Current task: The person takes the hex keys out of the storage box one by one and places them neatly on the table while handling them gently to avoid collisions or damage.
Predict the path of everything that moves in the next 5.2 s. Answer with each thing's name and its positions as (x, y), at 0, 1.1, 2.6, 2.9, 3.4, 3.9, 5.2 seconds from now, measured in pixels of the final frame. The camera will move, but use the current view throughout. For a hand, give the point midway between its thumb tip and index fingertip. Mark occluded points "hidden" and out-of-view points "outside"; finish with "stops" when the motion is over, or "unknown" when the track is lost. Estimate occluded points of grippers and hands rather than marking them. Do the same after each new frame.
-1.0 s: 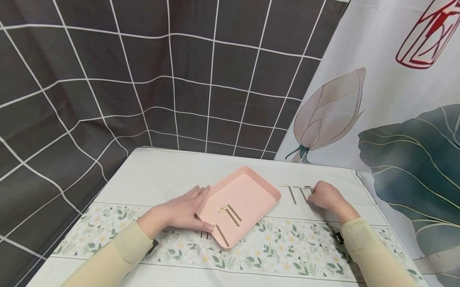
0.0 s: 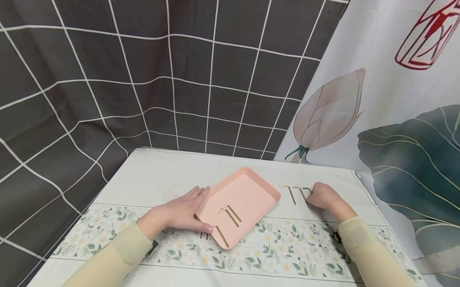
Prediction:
right hand: (316, 202) (291, 181) (248, 202) (243, 209) (241, 215) (240, 217) (237, 213)

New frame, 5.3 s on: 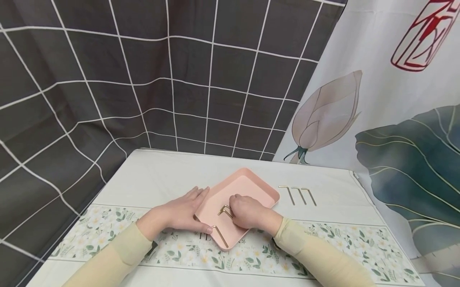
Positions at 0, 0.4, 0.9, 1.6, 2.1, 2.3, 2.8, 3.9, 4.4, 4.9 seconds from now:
gold hex key: (229, 208) (229, 207) (231, 205) (236, 200) (240, 196) (243, 194) (250, 190) (275, 185) (289, 186) (301, 186)
right hand: (236, 214) (236, 213) (238, 211) (244, 208) (249, 204) (252, 202) (258, 199) (281, 192) (296, 193) (309, 195)

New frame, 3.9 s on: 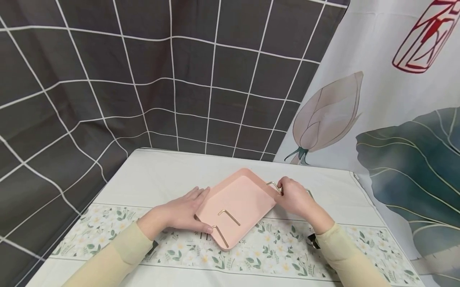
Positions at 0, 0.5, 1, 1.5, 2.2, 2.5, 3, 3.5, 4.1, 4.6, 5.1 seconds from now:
gold hex key: (276, 186) (290, 186) (302, 187) (311, 189) (320, 192) (321, 192) (321, 192) (320, 192) (320, 193) (319, 194) hidden
right hand: (282, 193) (297, 193) (310, 195) (319, 196) (328, 198) (329, 199) (328, 199) (328, 201) (328, 204) (327, 202) (321, 189)

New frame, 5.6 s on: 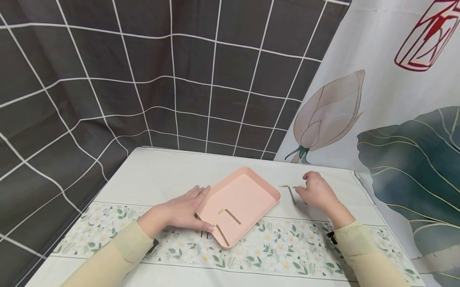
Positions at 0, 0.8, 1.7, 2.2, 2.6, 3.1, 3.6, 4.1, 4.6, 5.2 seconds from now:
right hand: (307, 184) (282, 183) (259, 196) (251, 204) (244, 212) (241, 218) (239, 220) (239, 220) (237, 220) (234, 218)

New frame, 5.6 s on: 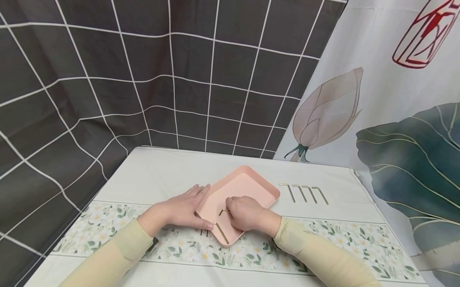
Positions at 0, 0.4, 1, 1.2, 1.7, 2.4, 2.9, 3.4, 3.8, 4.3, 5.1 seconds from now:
gold hex key: (226, 210) (229, 210) (234, 204) (238, 202) (252, 194) (273, 191) (289, 188) (301, 188) (313, 188) (323, 188) (332, 191)
right hand: (234, 216) (236, 215) (243, 212) (247, 209) (259, 201) (280, 198) (295, 197) (310, 196) (320, 194) (332, 195) (340, 198)

